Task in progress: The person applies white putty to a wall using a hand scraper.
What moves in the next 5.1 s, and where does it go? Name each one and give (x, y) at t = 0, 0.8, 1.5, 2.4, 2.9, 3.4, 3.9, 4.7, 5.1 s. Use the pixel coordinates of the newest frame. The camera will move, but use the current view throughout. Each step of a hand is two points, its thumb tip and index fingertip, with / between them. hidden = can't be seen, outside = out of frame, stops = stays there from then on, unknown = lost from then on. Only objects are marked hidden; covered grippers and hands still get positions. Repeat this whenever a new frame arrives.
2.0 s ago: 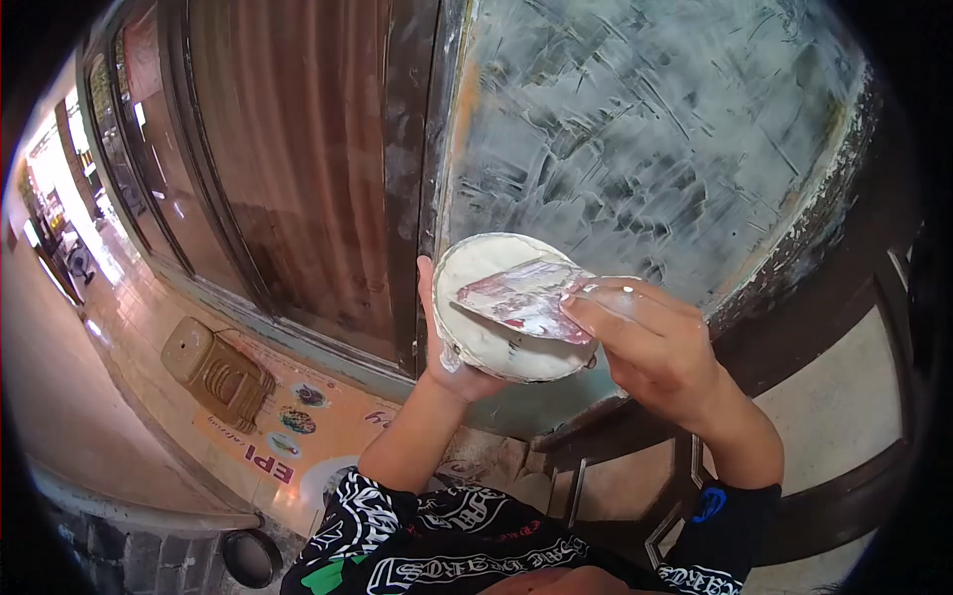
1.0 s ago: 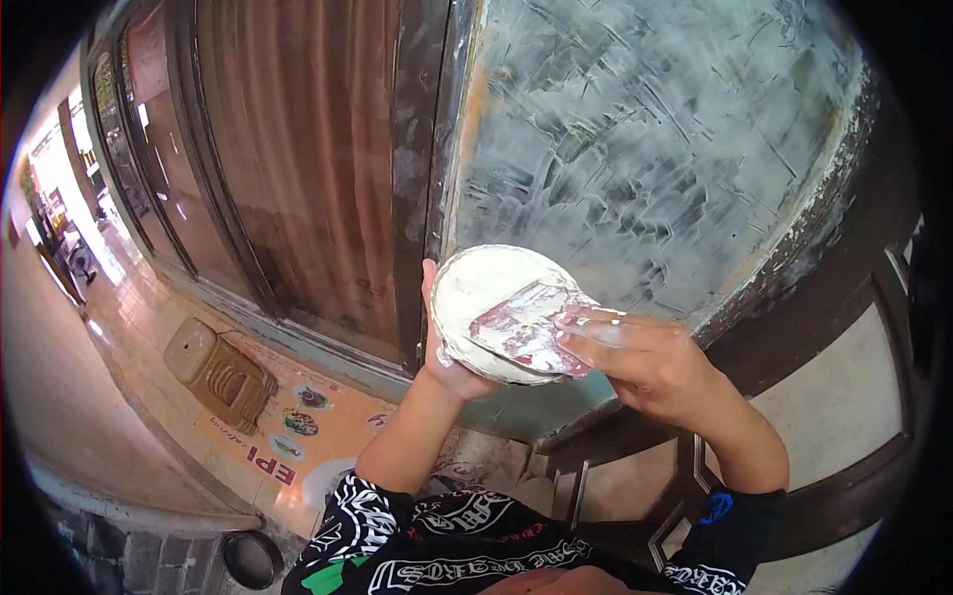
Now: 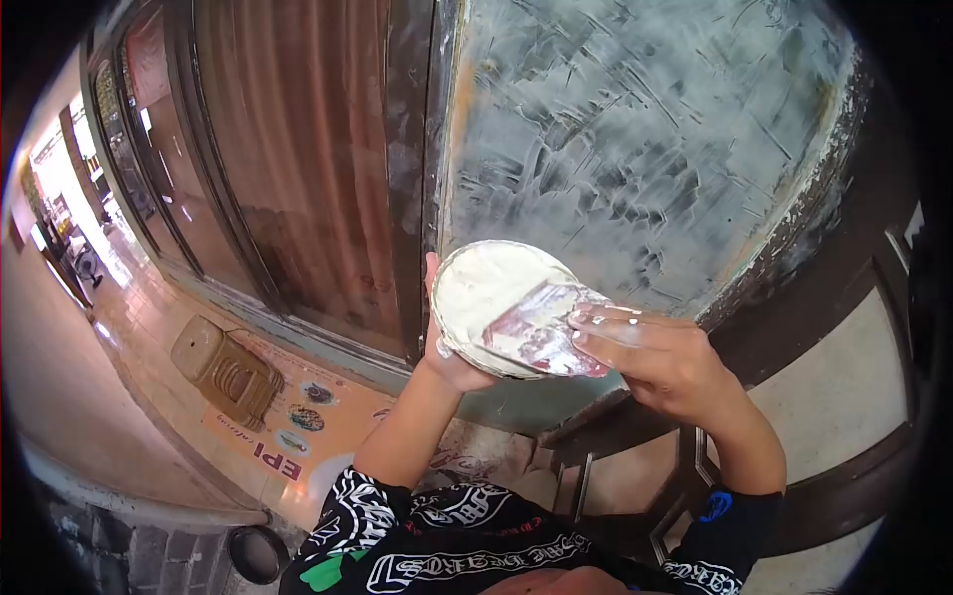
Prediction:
round tub of white putty: (506, 308) (507, 299) (532, 264) (430, 100) (425, 99) (421, 94) (418, 112) (414, 123) (419, 149)
red putty-smeared hand scraper: (546, 329) (559, 316) (641, 184) hidden hidden hidden hidden hidden hidden
left hand: (423, 256)/(530, 252) (428, 247)/(527, 240) (438, 212)/(556, 206) (318, 89)/(432, 58) (323, 91)/(415, 60) (319, 89)/(413, 56) (317, 102)/(414, 74) (315, 117)/(414, 82) (320, 143)/(409, 108)
right hand: (622, 360)/(578, 335) (632, 360)/(592, 330) (679, 223)/(672, 184) unknown

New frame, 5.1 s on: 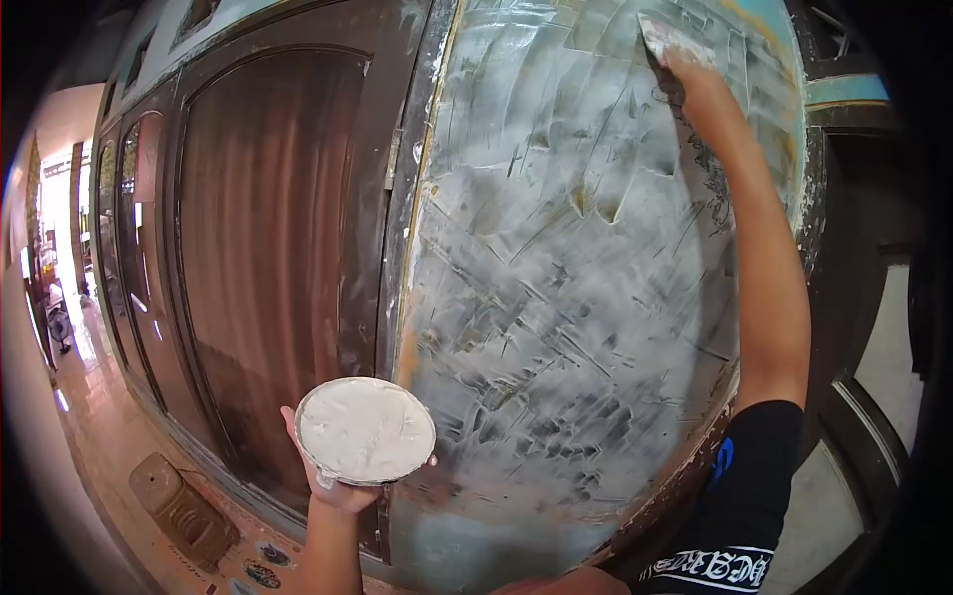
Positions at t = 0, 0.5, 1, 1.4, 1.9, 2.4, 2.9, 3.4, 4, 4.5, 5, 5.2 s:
round tub of white putty: (365, 430) (400, 476) (389, 530) (387, 541) (384, 561) (396, 574) (403, 577) (400, 582) (403, 574) (396, 569) (386, 571) (387, 575)
red putty-smeared hand scraper: (673, 43) (547, 376) (472, 479) (460, 503) (489, 536) (478, 556) (509, 552) (508, 566) outside outside (468, 589) (478, 560)
left hand: (280, 415)/(357, 386) (313, 447)/(396, 424) (320, 495)/(399, 489) (318, 508)/(391, 502) (312, 529)/(378, 517) (323, 540)/(394, 531) (332, 546)/(404, 537) (327, 551)/(399, 545) (330, 545)/(394, 535) (322, 545)/(385, 531) (311, 547)/(372, 532) (311, 548)/(378, 534)
right hand: (689, 89)/(666, 57) (576, 415)/(576, 401) (492, 507)/(490, 495) (480, 531)/(479, 515) (503, 553)/(505, 540) (491, 573)/(494, 560) (523, 573)/(520, 564) (519, 579)/(514, 569) outside outside outside (505, 584)/(488, 571)

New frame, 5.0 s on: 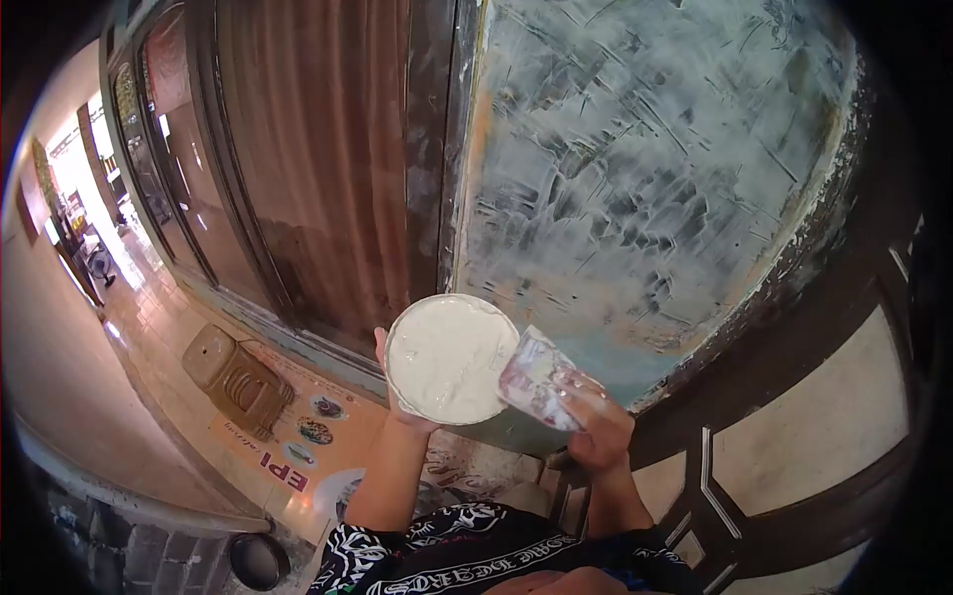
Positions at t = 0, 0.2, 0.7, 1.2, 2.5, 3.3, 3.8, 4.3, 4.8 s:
round tub of white putty: (453, 358) (454, 363) (464, 355) (469, 352) hidden (564, 298) (608, 260) (656, 209) (619, 130)
red putty-smeared hand scraper: (545, 379) (554, 349) (508, 379) (517, 375) (557, 356) (622, 325) (673, 273) (770, 136) (815, 24)
left hand: (368, 334)/(439, 307) (368, 334)/(446, 308) (388, 324)/(466, 308) (391, 320)/(471, 302) unknown
right hand: (581, 408)/(565, 390) (581, 384)/(565, 361) (557, 412)/(528, 393) (567, 406)/(534, 392) (621, 394)/(581, 373) (669, 376)/(641, 340) (717, 333)/(702, 288) (801, 178)/(794, 157) unknown

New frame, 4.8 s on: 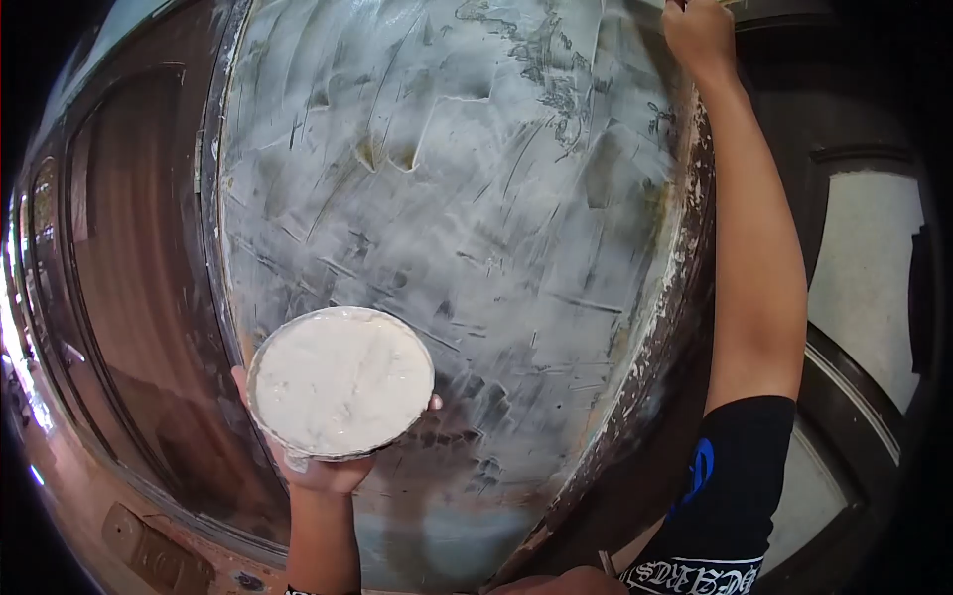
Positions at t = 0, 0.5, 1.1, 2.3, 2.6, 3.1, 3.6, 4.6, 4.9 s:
round tub of white putty: (341, 382) (323, 362) (314, 373) (283, 400) (282, 403) (278, 414) (278, 413) (273, 432) (253, 476)
red putty-smeared hand scraper: (618, 88) outside outside (632, 58) (633, 37) (612, 57) (655, 43) (634, 131) (629, 185)
left hand: (237, 382)/(318, 328) (225, 363)/(305, 307) (211, 388)/(279, 328) (192, 400)/(268, 347) (193, 405)/(257, 354) (190, 413)/(262, 361) (189, 416)/(254, 360) (190, 428)/(255, 381) (177, 471)/(239, 430)
right hand: outside (645, 5)/outside (654, 30)/outside (647, 108)/(622, 61) (644, 80)/(625, 52) (623, 107)/(603, 66) (669, 90)/(647, 50) (634, 195)/(620, 150) (635, 249)/(633, 194)

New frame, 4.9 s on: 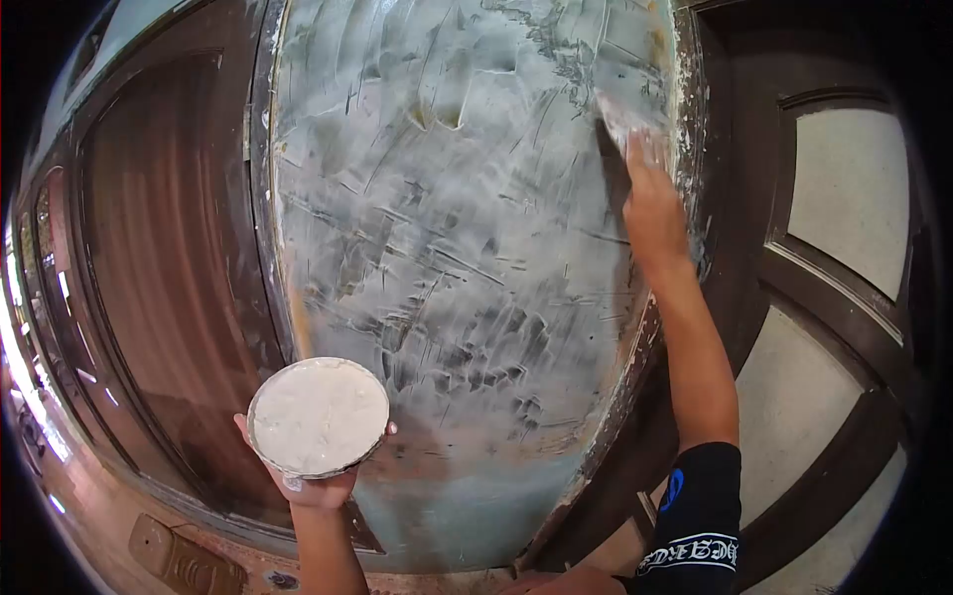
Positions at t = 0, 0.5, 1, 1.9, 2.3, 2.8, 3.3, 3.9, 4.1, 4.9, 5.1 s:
round tub of white putty: (319, 416) (362, 473) (382, 511) (356, 537) (345, 546) (365, 540) (417, 513) (442, 533) (448, 534) (382, 492) (369, 483)
red putty-smeared hand scraper: (631, 131) (584, 327) (451, 437) (447, 484) (415, 540) (437, 520) (500, 490) (494, 480) (482, 455) (480, 418) (405, 477)
left hand: (235, 423)/(304, 370) (278, 464)/(362, 431) (305, 490)/(387, 468) (281, 515)/(342, 490) (264, 530)/(306, 504) (287, 526)/(341, 496) (342, 509)/(396, 476) (361, 534)/(410, 501) (367, 529)/(420, 499) (310, 477)/(371, 452) (302, 469)/(360, 444)
right hand: (642, 180)/(635, 137) (603, 363)/(607, 334) (482, 457)/(476, 440) (482, 498)/(465, 487) (454, 562)/(435, 558) (477, 541)/(458, 539) (531, 462)/(516, 451) (517, 464)/(499, 452) (503, 450)/(489, 438) (509, 427)/(506, 404) (454, 483)/(430, 485)

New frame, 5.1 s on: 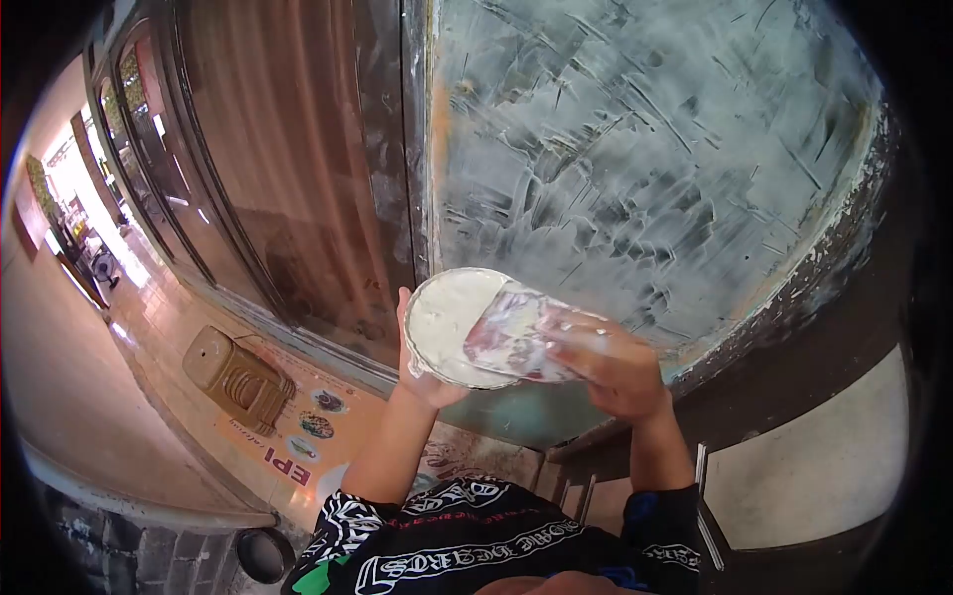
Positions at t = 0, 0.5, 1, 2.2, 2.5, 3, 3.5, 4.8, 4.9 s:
round tub of white putty: (471, 327) (466, 315) (468, 309) (472, 305) (487, 310) (476, 307) (486, 305) (542, 273) (538, 266)
red putty-smeared hand scraper: (524, 333) (514, 319) (509, 325) (512, 318) (513, 314) (521, 333) (536, 335) (641, 196) (644, 193)
left hand: (395, 293)/(476, 278) (394, 278)/(475, 265) (395, 271)/(480, 260) (393, 260)/(491, 248) (402, 264)/(505, 254) (392, 266)/(487, 250) (403, 260)/(505, 251) (430, 210)/(578, 208) (422, 204)/(574, 200)
right hand: (575, 359)/(552, 352) (553, 359)/(527, 331) (562, 363)/(521, 339) (576, 354)/(525, 335) (579, 344)/(528, 327) (599, 371)/(539, 354) (613, 376)/(555, 356) (703, 225)/(684, 203) (691, 240)/(679, 218)

